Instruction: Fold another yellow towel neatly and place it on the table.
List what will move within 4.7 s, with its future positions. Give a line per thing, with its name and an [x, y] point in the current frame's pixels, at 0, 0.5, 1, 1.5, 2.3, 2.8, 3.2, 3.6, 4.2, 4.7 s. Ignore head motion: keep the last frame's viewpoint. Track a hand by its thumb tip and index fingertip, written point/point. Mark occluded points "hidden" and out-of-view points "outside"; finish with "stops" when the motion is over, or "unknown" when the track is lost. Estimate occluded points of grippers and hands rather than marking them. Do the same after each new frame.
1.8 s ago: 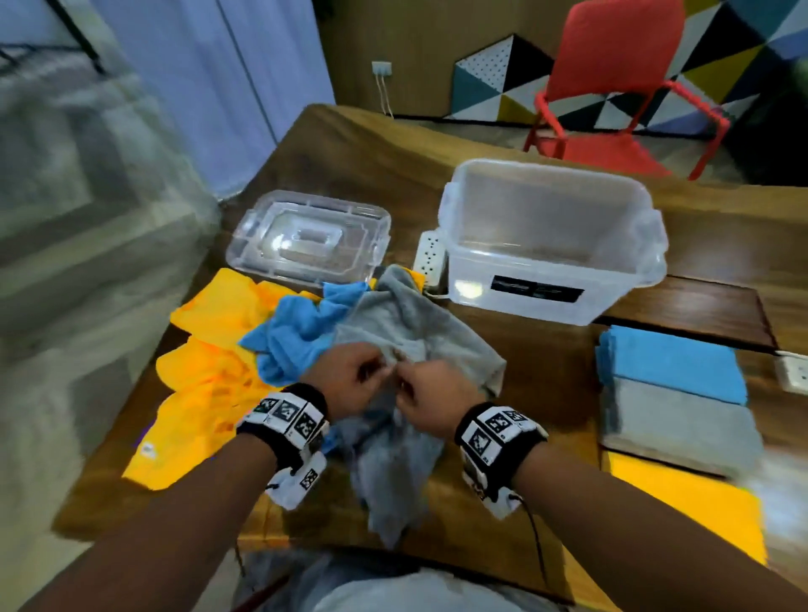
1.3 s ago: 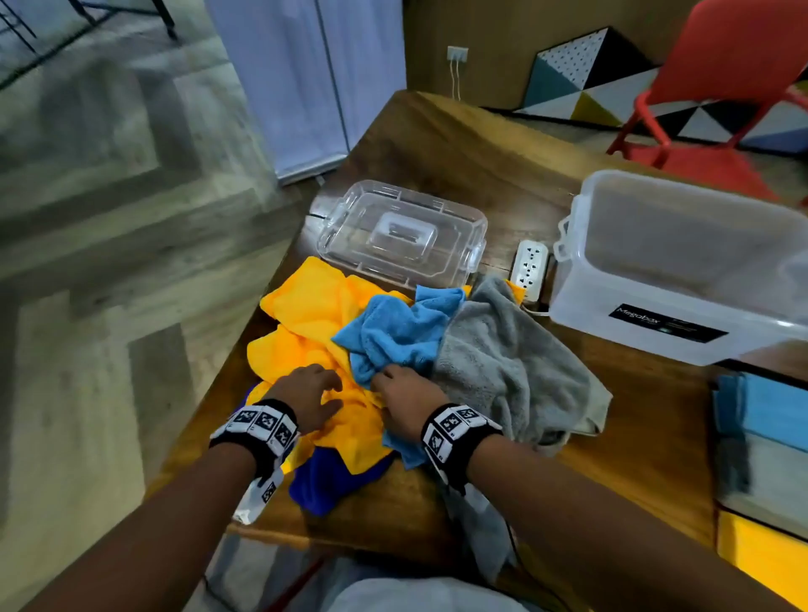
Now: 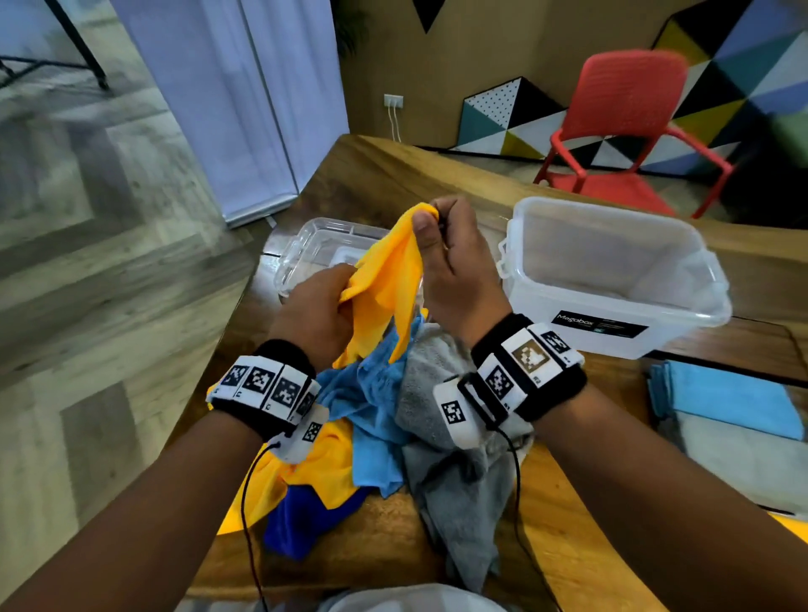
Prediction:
yellow towel: [384, 284] [520, 318] [667, 303] [612, 441] [607, 425] [681, 329] [587, 462] [571, 464] [569, 460] [562, 455]
left hand: [345, 303]/[360, 293] [436, 269]/[453, 250] [528, 215]/[554, 182] [488, 473]/[503, 484] [482, 350]/[469, 345] [529, 274]/[497, 298] [482, 491]/[455, 500] [463, 481]/[440, 489] [448, 445]/[434, 460] [440, 444]/[436, 431]
right hand: [422, 213]/[425, 224] [561, 255]/[587, 225] [794, 256]/[796, 246] [662, 482]/[646, 478] [674, 410]/[665, 409] outside/[793, 320] [657, 552]/[649, 549] [655, 535]/[639, 527] [641, 497]/[634, 500] [641, 485]/[638, 488]

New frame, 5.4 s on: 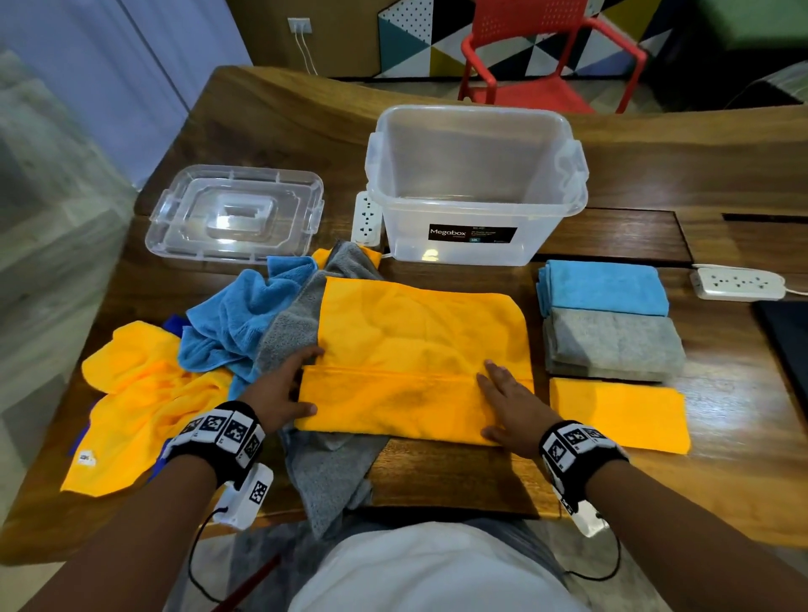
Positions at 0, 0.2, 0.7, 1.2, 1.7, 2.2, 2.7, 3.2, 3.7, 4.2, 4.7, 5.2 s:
yellow towel: [419, 362] [417, 362] [416, 361] [416, 361] [418, 361] [422, 363] [422, 365] [421, 375] [422, 383] stops
left hand: [317, 410]/[324, 350] [320, 407]/[315, 350] [334, 375]/[329, 352] [320, 364]/[317, 367] [326, 365]/[324, 357] [330, 290]/[333, 268] [342, 291]/[351, 272] [336, 317]/[342, 311] [326, 360]/[336, 361] [331, 383]/[318, 354] [321, 428]/[309, 384] [309, 430]/[311, 377]
right hand: [481, 431]/[480, 369] [482, 428]/[491, 368] [483, 432]/[493, 371] [488, 436]/[491, 370] [487, 420]/[486, 366] [504, 314]/[507, 286] [508, 306]/[506, 299] [527, 331]/[518, 333] [530, 365]/[519, 365] [513, 409]/[525, 394] [527, 436]/[537, 389] [547, 447]/[556, 384]

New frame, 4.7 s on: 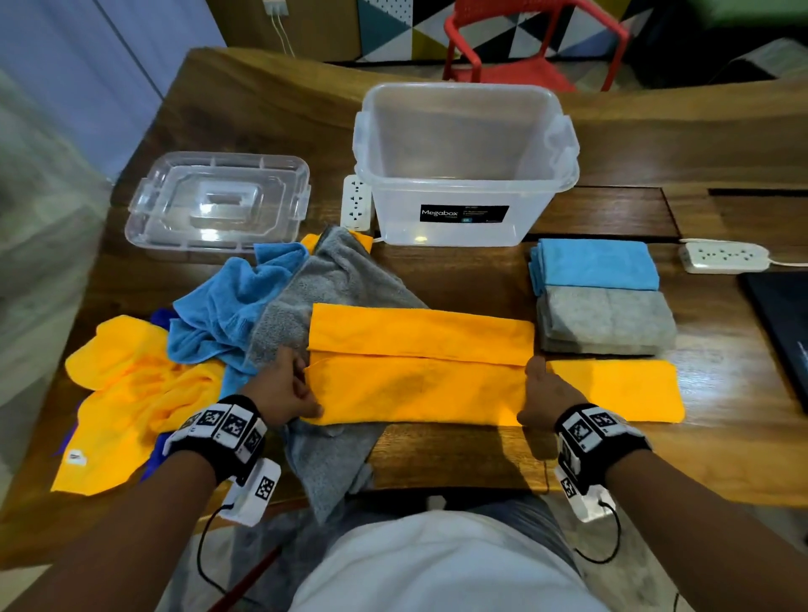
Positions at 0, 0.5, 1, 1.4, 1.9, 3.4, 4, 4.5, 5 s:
left hand: [319, 415]/[304, 371] [307, 418]/[306, 364] [318, 337]/[301, 343] [317, 335]/[306, 349] [308, 354]/[294, 366] [381, 369]/[350, 315] [326, 335]/[305, 331] [324, 332]/[314, 334] [346, 339]/[333, 337]
right hand: [524, 414]/[533, 367] [545, 424]/[551, 362] [515, 380]/[544, 356] [526, 358]/[539, 361] [547, 362]/[547, 370] [468, 393]/[487, 329] [464, 395]/[480, 324] stops

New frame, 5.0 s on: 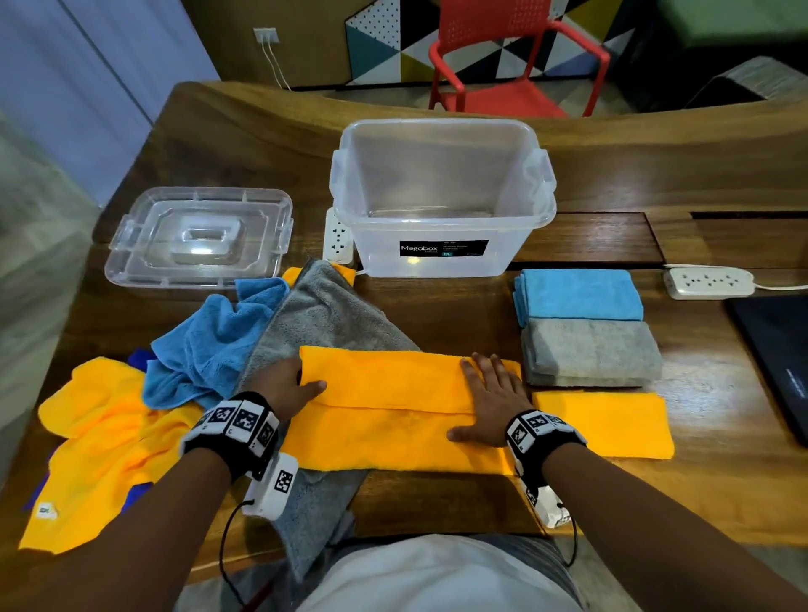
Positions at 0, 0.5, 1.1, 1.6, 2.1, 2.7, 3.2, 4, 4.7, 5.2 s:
yellow towel: [404, 410] [385, 392] [418, 410] [412, 407] [411, 406] [404, 394] stops
left hand: [325, 380]/[313, 376] [311, 323]/[304, 303] [378, 310]/[369, 287] [374, 488]/[403, 477] [402, 497]/[408, 485] [373, 469]/[367, 463] [367, 458]/[367, 459] [377, 459]/[373, 485] [416, 460]/[404, 434] [408, 495]/[396, 439]
right hand: [448, 434]/[464, 358] [462, 398]/[475, 381] [487, 456]/[499, 452] [494, 447]/[471, 426] [488, 441]/[477, 436] [472, 432]/[468, 412] [462, 421]/[453, 405] [455, 412]/[478, 419] [451, 451]/[435, 420] [469, 470]/[436, 418]

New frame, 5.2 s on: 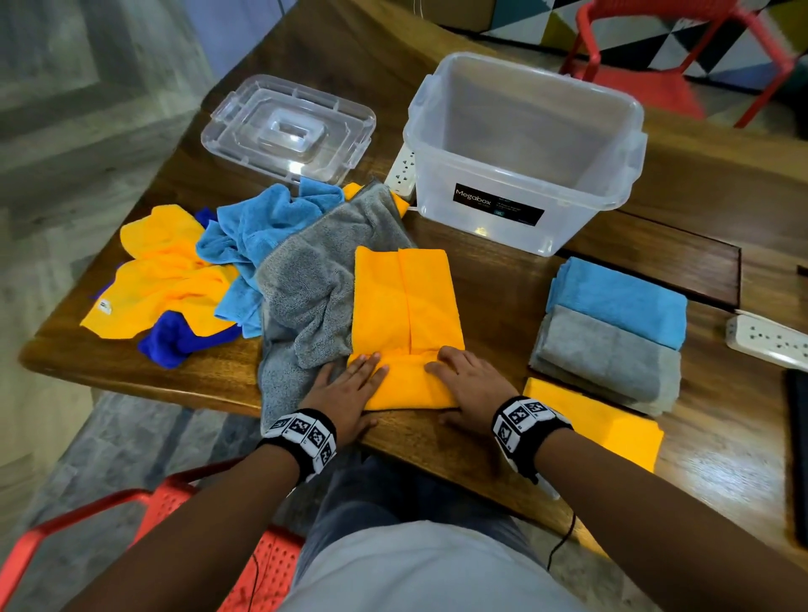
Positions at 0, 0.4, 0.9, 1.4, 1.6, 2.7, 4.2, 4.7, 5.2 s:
yellow towel: [408, 329] [409, 331] [417, 343] [416, 339] [416, 339] [415, 336] [431, 364] [433, 361] [432, 357]
left hand: [377, 412]/[385, 363] [371, 401]/[381, 380] [369, 366]/[366, 370] [370, 363]/[368, 340] [367, 363]/[366, 341] [370, 346]/[364, 336] [387, 415]/[389, 398] [391, 347]/[380, 342] [382, 344]/[374, 335]
right hand: [440, 416]/[428, 361] [453, 391]/[442, 373] [463, 359]/[462, 351] [456, 365]/[466, 346] [462, 365]/[470, 344] [460, 358]/[468, 346] [461, 406]/[463, 392] [474, 378]/[479, 351] [475, 350]/[483, 335]

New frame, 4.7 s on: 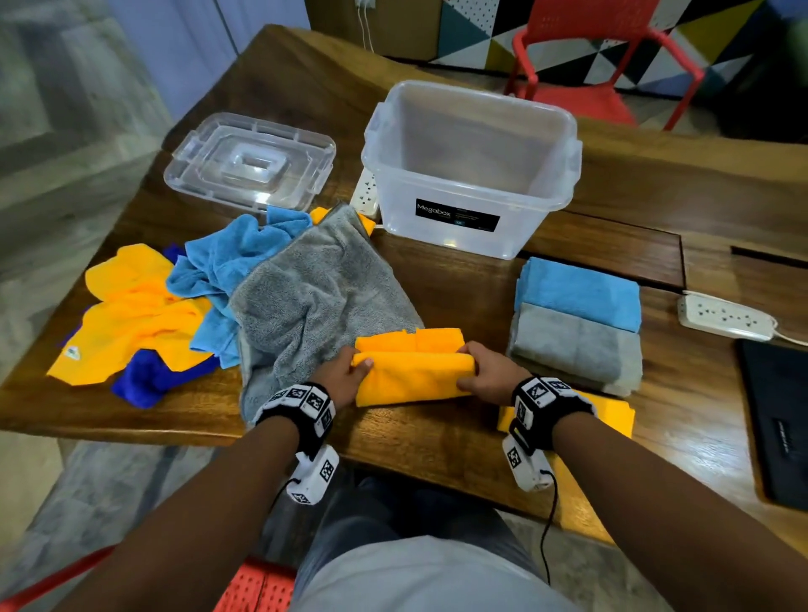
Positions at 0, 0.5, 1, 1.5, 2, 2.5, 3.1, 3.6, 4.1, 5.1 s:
yellow towel: [413, 368] [411, 365] [411, 362] [418, 369] [432, 386] [421, 382] [420, 383] [420, 383] [421, 387] [536, 400]
left hand: [370, 360]/[360, 357] [362, 358]/[353, 351] [364, 348]/[366, 342] [398, 361]/[390, 340] [406, 357]/[410, 348] [404, 356]/[409, 345] [408, 397]/[412, 348] [402, 400]/[407, 347] [399, 376]/[407, 345] [492, 364]/[497, 354]
right hand: [454, 380]/[456, 355] [452, 354]/[458, 339] [450, 342]/[454, 336] [444, 359]/[435, 337] [459, 365]/[452, 355] [424, 394]/[431, 351] [426, 403]/[438, 357] [429, 409]/[451, 361] [451, 388]/[447, 362] [574, 391]/[566, 376]

